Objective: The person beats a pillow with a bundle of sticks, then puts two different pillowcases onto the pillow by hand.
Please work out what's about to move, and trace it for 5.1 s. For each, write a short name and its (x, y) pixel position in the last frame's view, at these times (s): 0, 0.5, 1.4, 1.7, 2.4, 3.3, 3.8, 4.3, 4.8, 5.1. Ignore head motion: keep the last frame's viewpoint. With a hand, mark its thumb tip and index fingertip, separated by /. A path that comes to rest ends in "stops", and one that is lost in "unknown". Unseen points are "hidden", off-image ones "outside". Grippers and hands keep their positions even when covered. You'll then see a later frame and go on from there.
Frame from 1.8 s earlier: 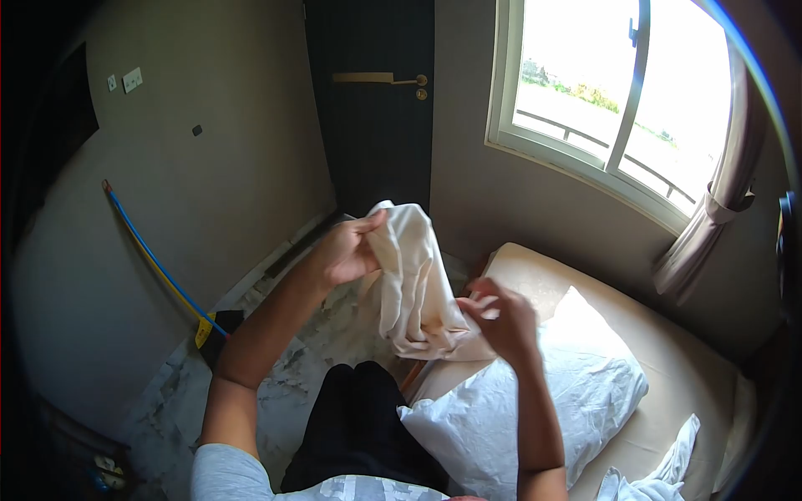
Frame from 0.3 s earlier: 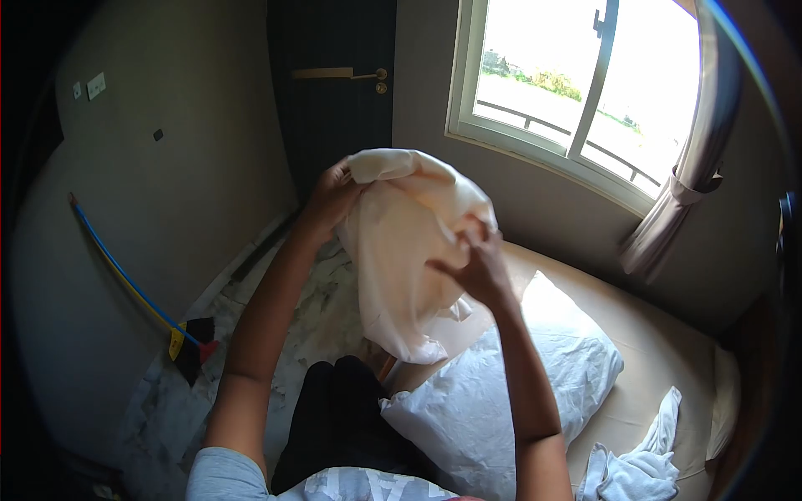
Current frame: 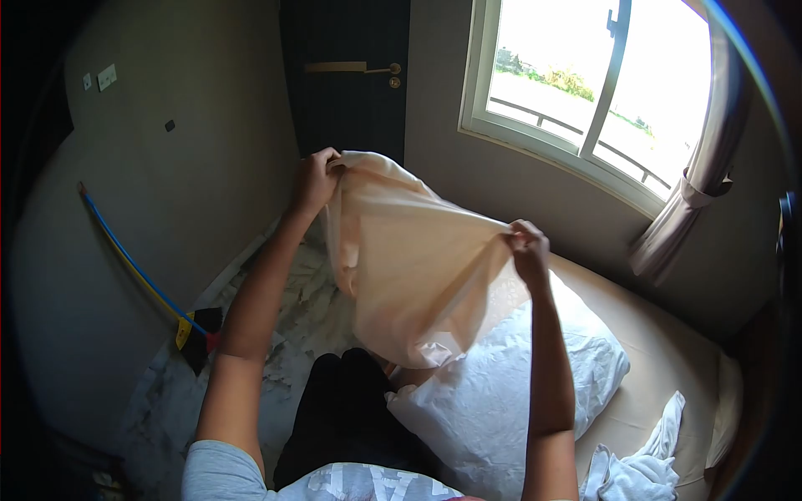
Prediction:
beige pillowcase: (414, 257) (441, 251) (434, 252) (443, 268) (443, 272) (454, 234) (462, 276) (444, 245) (444, 277) (457, 309)
left hand: (349, 163)/(344, 164) (431, 136)/(446, 137) (367, 177)/(349, 154) (355, 215)/(335, 203) (442, 173)/(450, 159) (326, 182)/(326, 186) (478, 261)/(475, 237) (373, 199)/(374, 191) (368, 283)/(367, 280) (392, 280)/(396, 281)
right hand: (502, 233)/(505, 234) (427, 230)/(446, 226) (557, 224)/(567, 215) (581, 219)/(588, 212) (454, 193)/(461, 179) (562, 192)/(557, 193) (513, 213)/(507, 206) (576, 218)/(570, 210) (529, 316)/(525, 311) (579, 350)/(608, 343)

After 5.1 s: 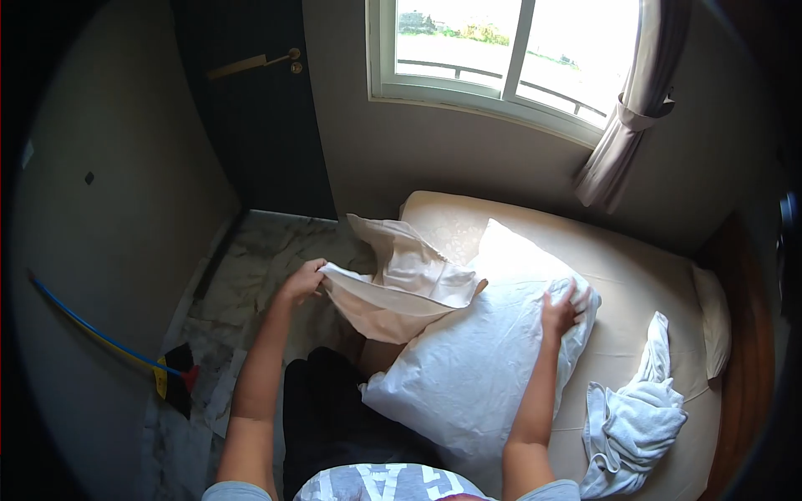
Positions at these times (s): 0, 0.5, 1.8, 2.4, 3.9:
beige pillowcase: (401, 286) (396, 286) (403, 274) (374, 280) (415, 303)
white pillow: (482, 348) (504, 344) (415, 398) (401, 398) (497, 366)
left hand: (326, 273)/(332, 273) (328, 256)/(335, 258) (376, 275)/(381, 281) (313, 322)/(307, 313) (424, 374)/(416, 371)
right hand: (541, 296)/(571, 284) (598, 289)/(590, 295) (440, 330)/(435, 336) (387, 289)/(385, 286) (584, 300)/(585, 293)

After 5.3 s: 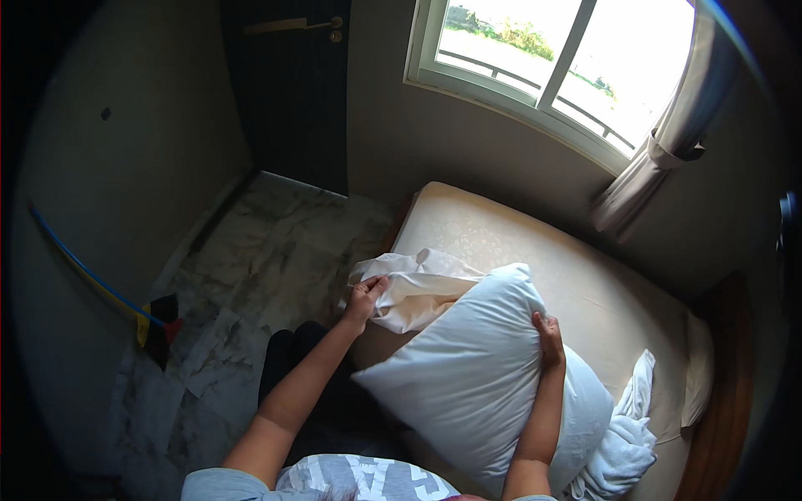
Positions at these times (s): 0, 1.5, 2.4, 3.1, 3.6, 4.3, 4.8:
beige pillowcase: (414, 288) (427, 301) (413, 281) (439, 299) (436, 304) stops
white pillow: (470, 376) (465, 390) (515, 378) (512, 386) (509, 388) (506, 382) (488, 375)
left hand: (387, 280)/(394, 281) (373, 382)/(371, 362) (432, 306)/(425, 306) (428, 358)/(417, 348) (436, 391)/(432, 385) (424, 372)/(413, 370) (445, 333)/(433, 328)
right hand: (530, 312)/(520, 319) (530, 320)/(531, 322) (465, 336)/(453, 300) (437, 341)/(457, 323) (468, 330)/(469, 329) (427, 366)/(445, 350) (539, 326)/(553, 318)

